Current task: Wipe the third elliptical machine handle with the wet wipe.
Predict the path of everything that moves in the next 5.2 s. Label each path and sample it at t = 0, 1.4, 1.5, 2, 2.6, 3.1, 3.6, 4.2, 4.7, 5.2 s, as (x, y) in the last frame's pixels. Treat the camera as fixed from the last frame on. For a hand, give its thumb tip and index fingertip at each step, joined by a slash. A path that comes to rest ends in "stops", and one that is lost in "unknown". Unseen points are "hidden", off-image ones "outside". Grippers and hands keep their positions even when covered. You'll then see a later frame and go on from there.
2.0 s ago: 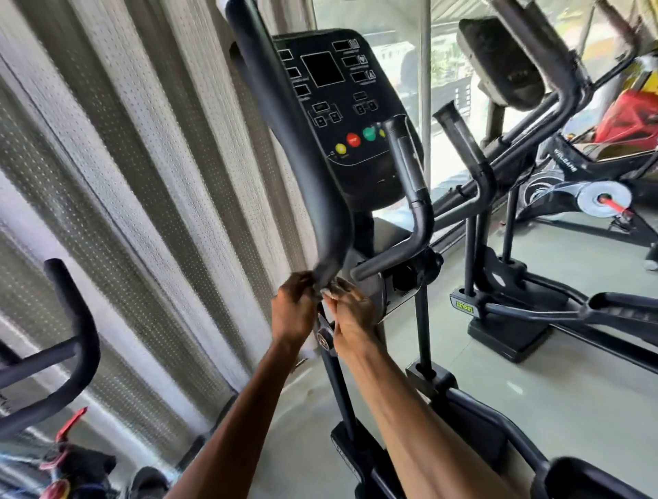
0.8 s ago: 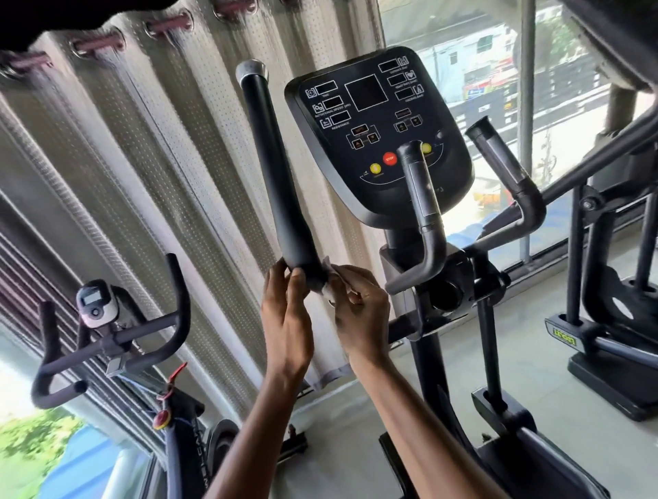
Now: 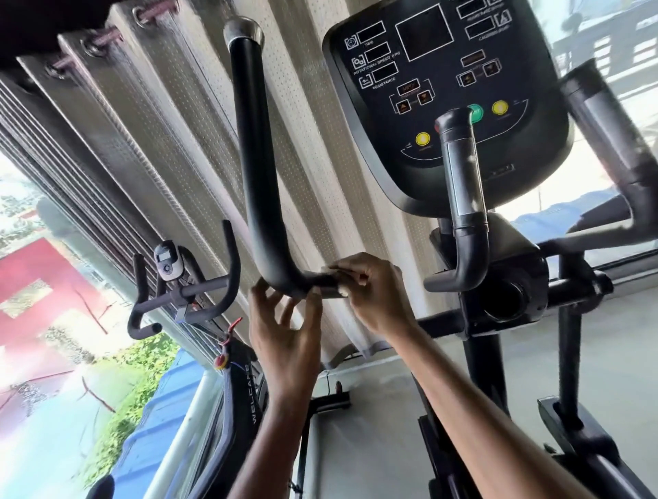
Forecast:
white wet wipe: (334, 273) (358, 277) (361, 276) (364, 276) (367, 286) (365, 284) (346, 278) (309, 273) (351, 275) (351, 273)
left hand: (307, 290)/(284, 279) (333, 289)/(324, 278) (334, 287)/(324, 278) (334, 289)/(324, 281) (334, 287)/(331, 277) (334, 289)/(331, 280) (328, 285)/(312, 278) (303, 283)/(281, 277) (334, 286)/(317, 284) (331, 294)/(317, 287)
right hand: (330, 274)/(322, 265) (371, 282)/(362, 273) (372, 279)/(364, 272) (375, 282)/(367, 273) (374, 294)/(363, 277) (367, 283)/(363, 270) (349, 280)/(340, 266) (318, 274)/(306, 258) (362, 279)/(352, 272) (358, 276)/(349, 269)

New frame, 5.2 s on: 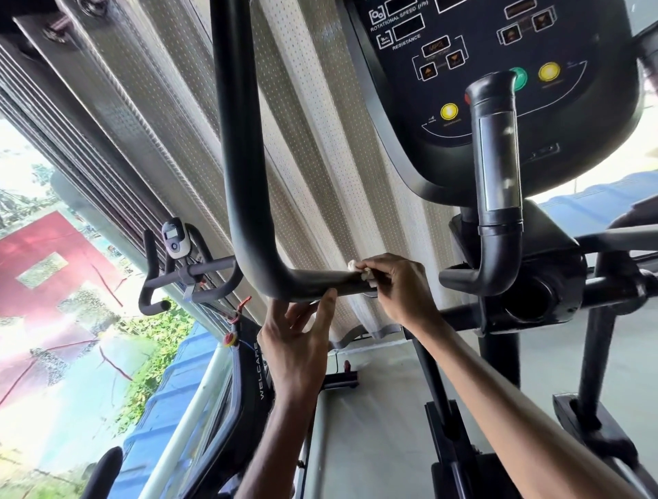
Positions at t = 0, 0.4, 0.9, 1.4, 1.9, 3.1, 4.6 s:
white wet wipe: (357, 268) (376, 290) (349, 294) (275, 280) (224, 272) hidden (199, 12)
left hand: (331, 295)/(316, 286) (326, 298)/(312, 285) (252, 287)/(281, 288) (240, 270)/(272, 283) (304, 296)/(326, 280) (308, 286)/(311, 283) (254, 142)/(276, 117)
right hand: (365, 272)/(356, 263) (380, 294)/(380, 279) (345, 295)/(356, 284) (290, 293)/(272, 273) (218, 296)/(247, 280) (270, 302)/(289, 299) (192, 5)/(206, 23)

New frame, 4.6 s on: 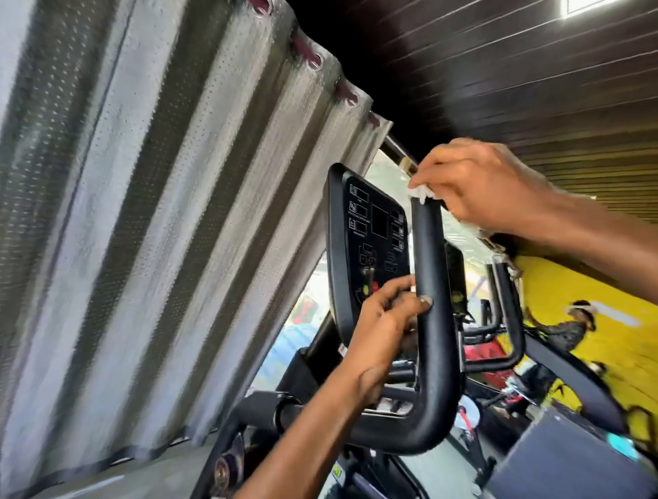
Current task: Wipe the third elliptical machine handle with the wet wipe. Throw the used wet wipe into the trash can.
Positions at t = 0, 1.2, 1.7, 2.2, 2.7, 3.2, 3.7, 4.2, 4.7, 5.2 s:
white wet wipe: (422, 192) (409, 248) (413, 318) (414, 172) (426, 174) (437, 208) (650, 448) outside hidden hidden
left hand: (433, 307)/(431, 292) (428, 325)/(451, 315) (438, 386)/(440, 354) (440, 323)/(433, 301) (444, 322)/(435, 303) (453, 325)/(427, 282) outside/(649, 416) outside unknown
right hand: (429, 191)/(411, 194) (404, 243)/(394, 266) (418, 318)/(407, 333) (422, 155)/(408, 162) (436, 161)/(414, 170) (446, 214)/(441, 202) outside outside unknown

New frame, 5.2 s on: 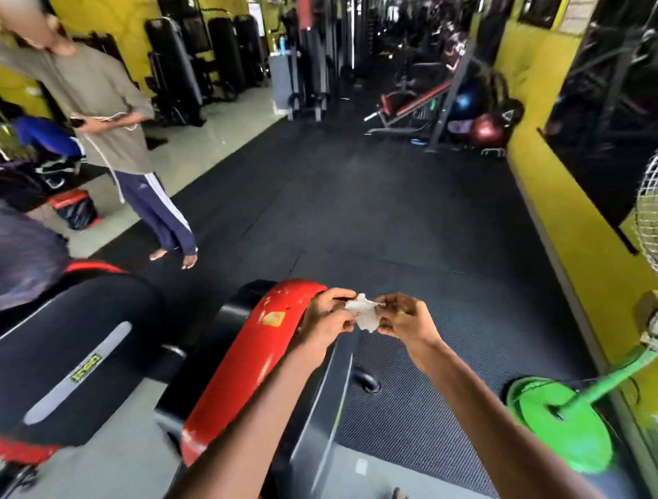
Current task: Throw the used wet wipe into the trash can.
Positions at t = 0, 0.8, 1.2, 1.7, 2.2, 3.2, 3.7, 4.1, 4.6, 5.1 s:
white wet wipe: (364, 312) (383, 177) (366, 140) (338, 111) (297, 100) (194, 104) (140, 105) (103, 109) (58, 125) (27, 150)
left hand: (353, 313)/(360, 296) (377, 175)/(376, 175) (364, 138)/(361, 139) (335, 111)/(335, 114) (293, 98)/(293, 102) (190, 102)/(190, 105) (139, 105)/(139, 106) (101, 109)/(101, 111) (54, 125)/(55, 126) (24, 150)/(24, 150)
right hand: (381, 306)/(376, 302) (388, 172)/(387, 169) (369, 136)/(367, 133) (342, 108)/(340, 106) (298, 97)/(297, 95) (191, 100)/(192, 99) (140, 103)/(139, 104) (103, 108)/(102, 106) (57, 125)/(56, 123) (42, 153)/(40, 152)

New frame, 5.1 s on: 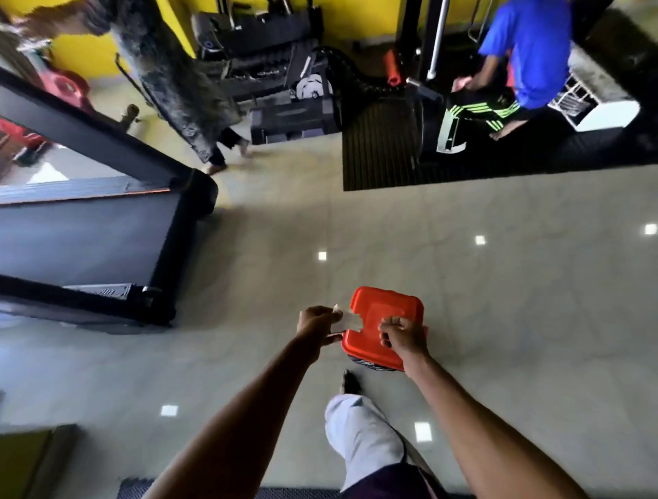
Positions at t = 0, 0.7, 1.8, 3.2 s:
white wet wipe: (347, 320) (331, 273) (340, 297) (381, 302)
red trash can lid: (383, 324) (383, 324) (384, 316) (424, 311)
left hand: (339, 318)/(338, 319) (329, 268)/(327, 266) (342, 293)/(341, 291) (373, 303)/(375, 305)
right hand: (382, 331)/(382, 326) (346, 300)/(353, 300) (337, 323)/(361, 317) (417, 311)/(429, 313)

